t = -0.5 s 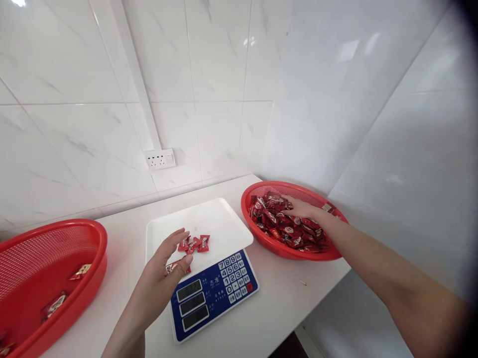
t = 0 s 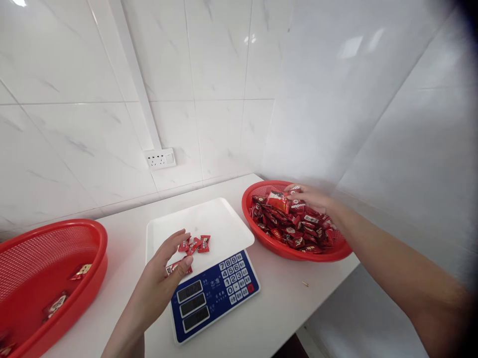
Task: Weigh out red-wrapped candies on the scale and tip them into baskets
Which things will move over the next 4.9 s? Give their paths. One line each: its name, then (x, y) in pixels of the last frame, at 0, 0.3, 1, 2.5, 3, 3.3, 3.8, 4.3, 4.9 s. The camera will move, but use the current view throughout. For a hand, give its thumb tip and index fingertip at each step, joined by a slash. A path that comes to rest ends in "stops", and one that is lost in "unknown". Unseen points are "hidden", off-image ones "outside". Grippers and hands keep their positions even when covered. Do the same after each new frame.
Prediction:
large red packet with yellow label: (279, 203) (281, 205) (197, 242) stops
small orange-red packet: hidden hidden hidden hidden hidden hidden hidden (189, 240) (154, 289)
red candy with round white logo: (174, 266) (174, 267) (186, 267) (187, 246) stops
left hand: (190, 253)/(188, 233) (189, 254)/(188, 234) (175, 275)/(180, 285) unknown
right hand: (286, 198)/(285, 192) (287, 196)/(289, 188) (240, 241)/(232, 233) unknown

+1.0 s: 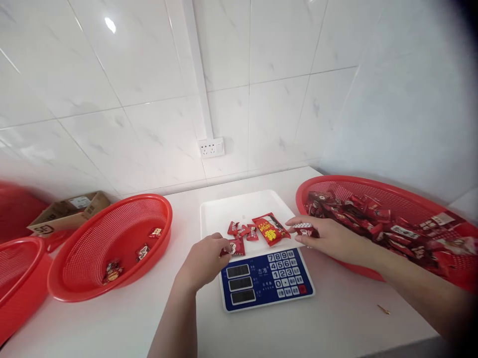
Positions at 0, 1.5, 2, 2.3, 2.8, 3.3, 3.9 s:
small orange-red packet: hidden hidden hidden hidden hidden (269, 220) (234, 255)
red candy with round white logo: (235, 248) (234, 230) stops

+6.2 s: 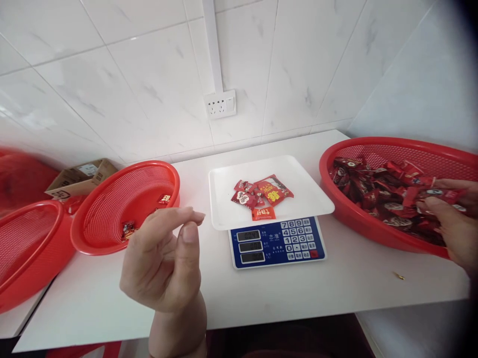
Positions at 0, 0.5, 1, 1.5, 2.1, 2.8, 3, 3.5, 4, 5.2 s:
small red candy: (241, 186) (241, 186) (241, 186) (241, 186) (241, 186) (241, 186) (241, 186) (241, 186) (257, 180) (184, 203)
red plastic basket: hidden hidden hidden hidden hidden (39, 243) (84, 222) (137, 215) (157, 212) (157, 212)
left hand: (192, 220)/(189, 211) (195, 220)/(194, 209) (203, 220)/(204, 210) (202, 221)/(204, 212) (210, 222)/(213, 211) (219, 196)/(218, 184) (168, 205)/(157, 194) (182, 227)/(172, 216) (235, 199)/(241, 191) (238, 210)/(247, 198)

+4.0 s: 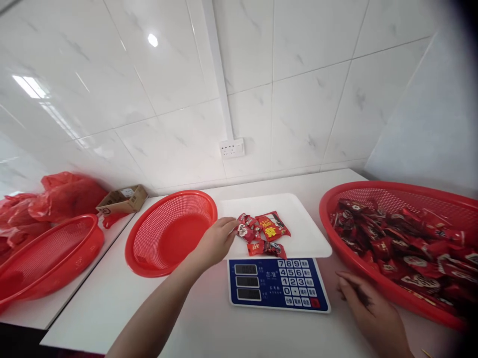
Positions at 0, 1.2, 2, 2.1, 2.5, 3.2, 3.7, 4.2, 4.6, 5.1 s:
small orange-red packet: (255, 248) (255, 248) (255, 248) (255, 248) (252, 240) (182, 243) stops
dark red wrapped candy: (275, 250) (275, 250) (276, 245) (276, 244) (277, 244) (276, 245) (275, 245) (276, 245) (275, 246) (224, 217)
red candy with round white logo: (242, 231) (241, 236) (184, 240) (181, 242) (166, 248) stops
small red candy: (243, 219) (189, 228) stops
pair of small red candies: (255, 230) (255, 230) (255, 230) (255, 230) (255, 230) (255, 230) (254, 226) (255, 230) (208, 219) hidden
left hand: (234, 231)/(241, 224) (238, 241)/(247, 231) (223, 231)/(225, 225) (245, 245)/(246, 237) (243, 243)/(249, 239) (249, 227)/(248, 227) (258, 232)/(257, 221) (249, 234)/(253, 230) (208, 222)/(211, 216) (197, 257)/(197, 249)
right hand: (338, 282)/(334, 275) (274, 244)/(269, 238) (277, 245)/(273, 239) (277, 245)/(272, 240) (277, 245)/(273, 241) (276, 246)/(271, 241) (276, 246)/(272, 241) (276, 247)/(272, 241) (276, 247)/(273, 242) (228, 223)/(227, 216)

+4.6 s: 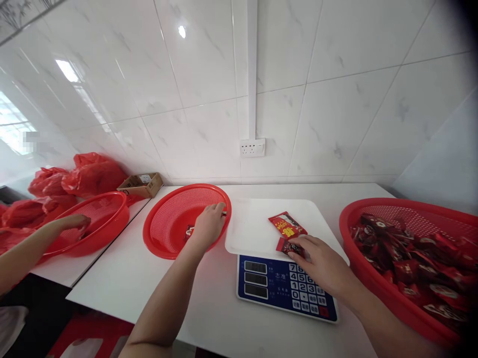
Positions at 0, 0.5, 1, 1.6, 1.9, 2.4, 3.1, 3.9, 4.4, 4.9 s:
large red packet with yellow label: (287, 226) (287, 226) (283, 226) (276, 239) (269, 270) (201, 221) (193, 222) stops
dark red wrapped candy: (290, 248) (244, 212) (226, 219) (203, 229) stops
bunch of shiny red packets: hidden hidden hidden hidden hidden hidden hidden (450, 294) (368, 242) (281, 255)
left hand: (224, 215)/(226, 210) (210, 247)/(210, 240) (212, 247)/(214, 241) (250, 264)/(251, 240) (269, 277)/(269, 266) (204, 226)/(196, 215) (207, 228)/(204, 221) (229, 244)/(225, 234) (255, 251)/(252, 234) (268, 225)/(276, 223)
right hand: (290, 249)/(286, 245) (246, 218)/(245, 212) (284, 235)/(282, 219) (290, 243)/(279, 236) (278, 270)/(268, 263) (313, 269)/(300, 261) (413, 266)/(389, 246) (429, 271)/(403, 262) (360, 222)/(350, 214) (273, 236)/(266, 227)

